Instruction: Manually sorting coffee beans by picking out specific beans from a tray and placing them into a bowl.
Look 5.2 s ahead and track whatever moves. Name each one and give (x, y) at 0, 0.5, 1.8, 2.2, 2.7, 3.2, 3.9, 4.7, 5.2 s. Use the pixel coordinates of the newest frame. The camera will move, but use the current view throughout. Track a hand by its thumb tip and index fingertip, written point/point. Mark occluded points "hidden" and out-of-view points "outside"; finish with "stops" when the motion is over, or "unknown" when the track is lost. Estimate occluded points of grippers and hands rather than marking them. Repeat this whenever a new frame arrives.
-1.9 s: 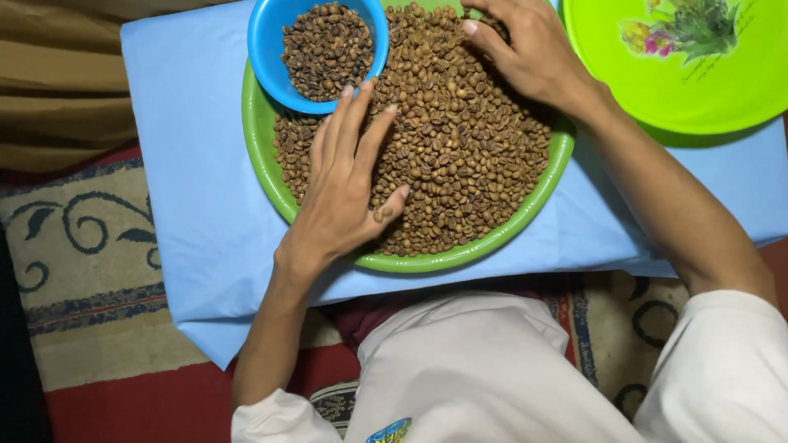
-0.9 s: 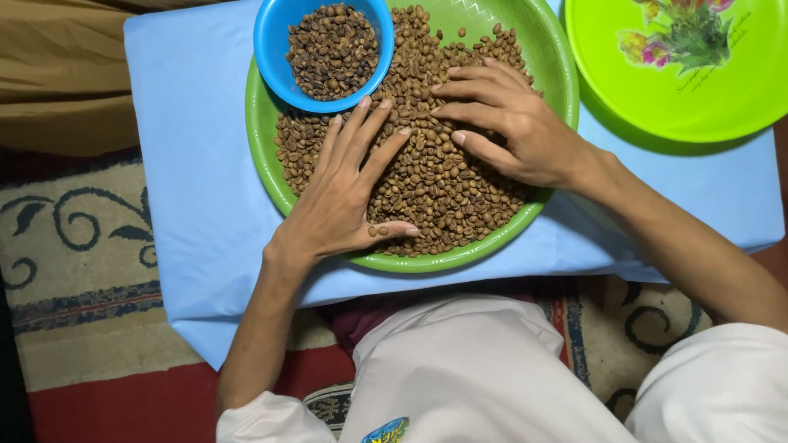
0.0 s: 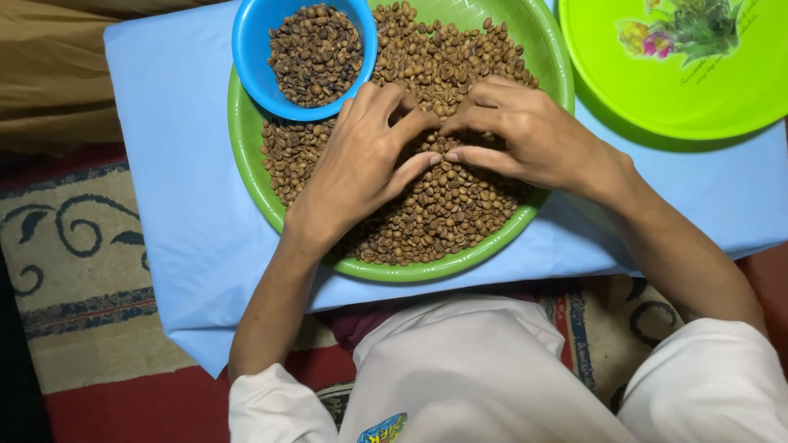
left hand: (431, 156)/(432, 121) (413, 139)/(434, 117) (410, 148)/(419, 133) (392, 122)/(403, 105) (391, 127)/(403, 118) (397, 129)/(408, 119) (376, 117)/(389, 92) (376, 126)/(397, 97) (399, 133)/(404, 121)
right hand: (458, 152)/(450, 128) (483, 130)/(470, 106) (463, 132)/(462, 118) (456, 148)/(444, 132) (442, 148)/(449, 138) (472, 90)/(461, 69) (468, 126)/(457, 113) (460, 114)/(451, 104) (456, 116)/(448, 114)

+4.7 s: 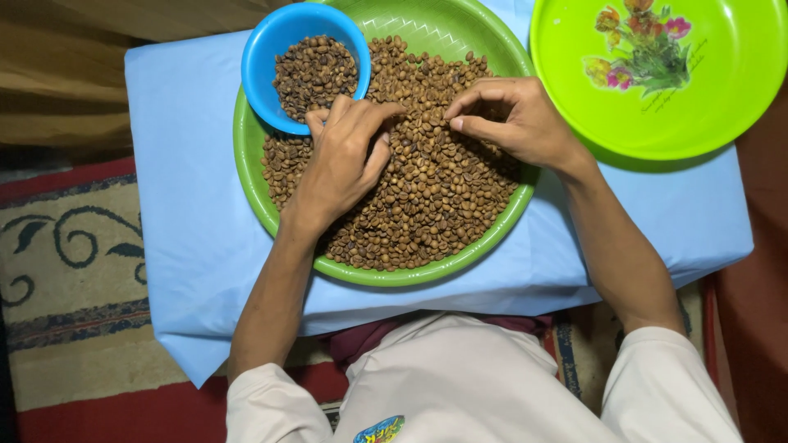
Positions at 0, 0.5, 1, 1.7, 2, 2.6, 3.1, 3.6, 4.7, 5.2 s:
left hand: (383, 134)/(403, 108) (404, 139)/(408, 129) (393, 129)/(413, 101) (406, 149)/(409, 134) (355, 123)/(380, 106) (341, 124)/(363, 114) (364, 136)/(393, 121) (394, 143)/(410, 124) (405, 145)/(413, 132) (416, 151)/(417, 141)
right hand: (458, 126)/(449, 116) (455, 126)/(448, 124) (455, 131)/(450, 127) (452, 132)/(441, 120) (453, 121)/(445, 111) (446, 125)/(443, 116) (448, 142)/(449, 130) stops

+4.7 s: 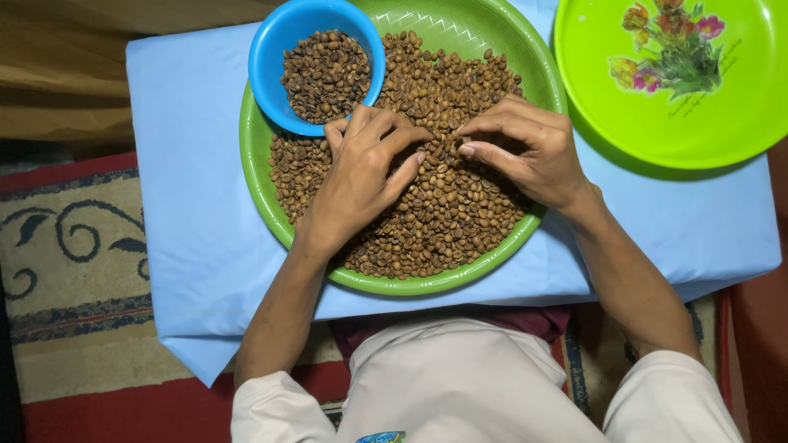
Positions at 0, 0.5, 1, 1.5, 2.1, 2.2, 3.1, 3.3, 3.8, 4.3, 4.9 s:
left hand: (418, 154)/(426, 140) (430, 161)/(431, 150) (426, 151)/(416, 154) (395, 136)/(390, 111) (320, 102)/(315, 93) (324, 101)/(321, 93) (432, 198)/(438, 172) (421, 182)/(432, 159) (397, 208)/(392, 191) (403, 216)/(410, 192) (402, 205)/(412, 182)
right hand: (465, 148)/(466, 136) (463, 146)/(465, 135) (467, 147)/(465, 135) (471, 127)/(465, 112) (355, 75)/(341, 59) (391, 77)/(387, 65) (487, 154)/(486, 142) (482, 160)/(473, 143) (475, 161)/(471, 152) stops

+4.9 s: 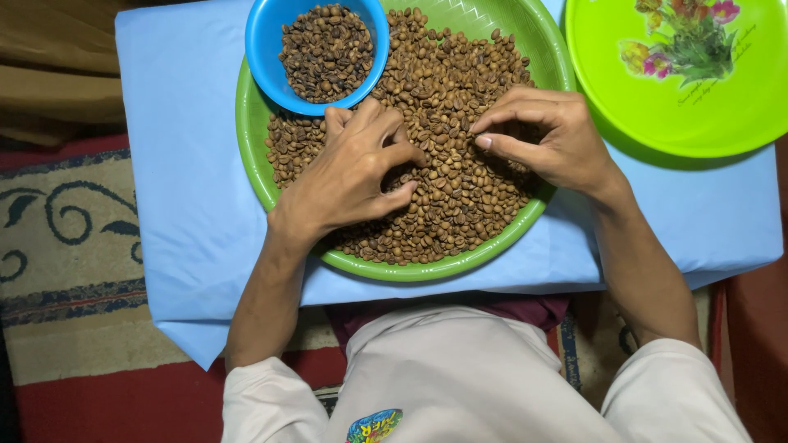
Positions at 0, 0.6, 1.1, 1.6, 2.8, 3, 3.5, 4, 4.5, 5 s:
left hand: (410, 184)/(421, 160) (423, 183)/(429, 169) (416, 211)/(431, 196) (405, 202)/(417, 191) (323, 69)/(318, 59) (289, 65)/(296, 44) (404, 123)/(406, 103) (419, 133)/(422, 113) (417, 136)/(421, 113) (428, 145)/(435, 124)
right hand: (483, 143)/(477, 132) (482, 143)/(476, 131) (482, 142)/(475, 131) (482, 142)/(476, 130) (363, 70)/(355, 56) (345, 47)/(327, 31) (553, 105)/(548, 85) (550, 146)/(544, 117) (520, 141)/(517, 124) (466, 118)/(456, 99)

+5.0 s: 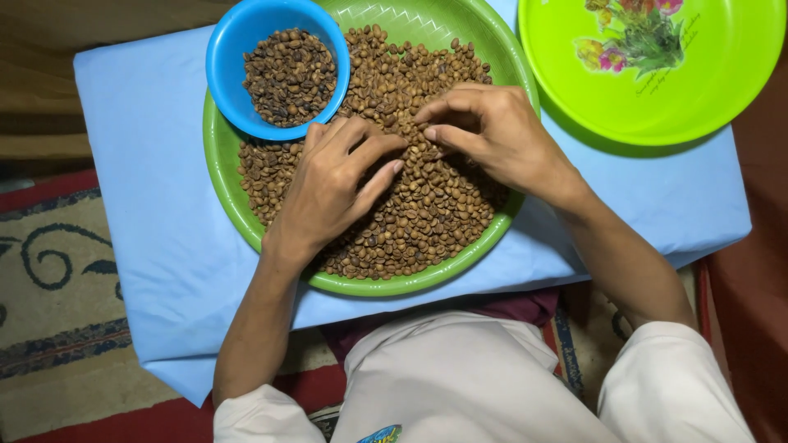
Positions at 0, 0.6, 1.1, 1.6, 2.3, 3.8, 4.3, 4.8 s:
left hand: (397, 165)/(401, 143) (388, 158)/(395, 143) (411, 158)/(412, 146) (396, 157)/(398, 151) (392, 143)/(402, 137) (274, 102)/(273, 81) (372, 89)/(380, 67) (404, 68)/(394, 41)
right hand: (432, 135)/(420, 117) (471, 132)/(453, 108) (469, 176)/(458, 158) (450, 195)/(447, 172) (437, 191)/(432, 181) (349, 51)/(345, 47) (467, 79)/(466, 49) (448, 93)/(442, 79)

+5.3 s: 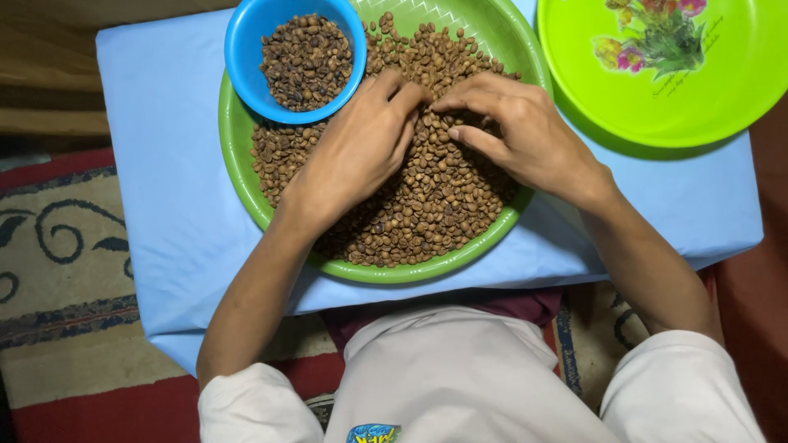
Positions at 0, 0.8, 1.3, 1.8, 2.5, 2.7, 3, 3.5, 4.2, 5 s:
pile of brown coffee beans: (409, 150) (394, 157) stops
left hand: (412, 114)/(420, 100) (360, 164)/(373, 94) (378, 160)/(386, 142) (402, 161)/(405, 140) (405, 166)/(406, 153) (400, 159)/(405, 146) (396, 160)/(399, 145) (401, 169)/(399, 147) (403, 168)/(401, 148) (405, 146)/(402, 130)
right hand: (456, 135)/(439, 108) (474, 148)/(435, 129) (439, 174)/(429, 153) (452, 162)/(446, 141) (449, 164)/(443, 149) (455, 146)/(455, 132) (455, 139)/(447, 122) (446, 152)/(442, 140) (443, 156)/(441, 144) (456, 133)/(455, 132)

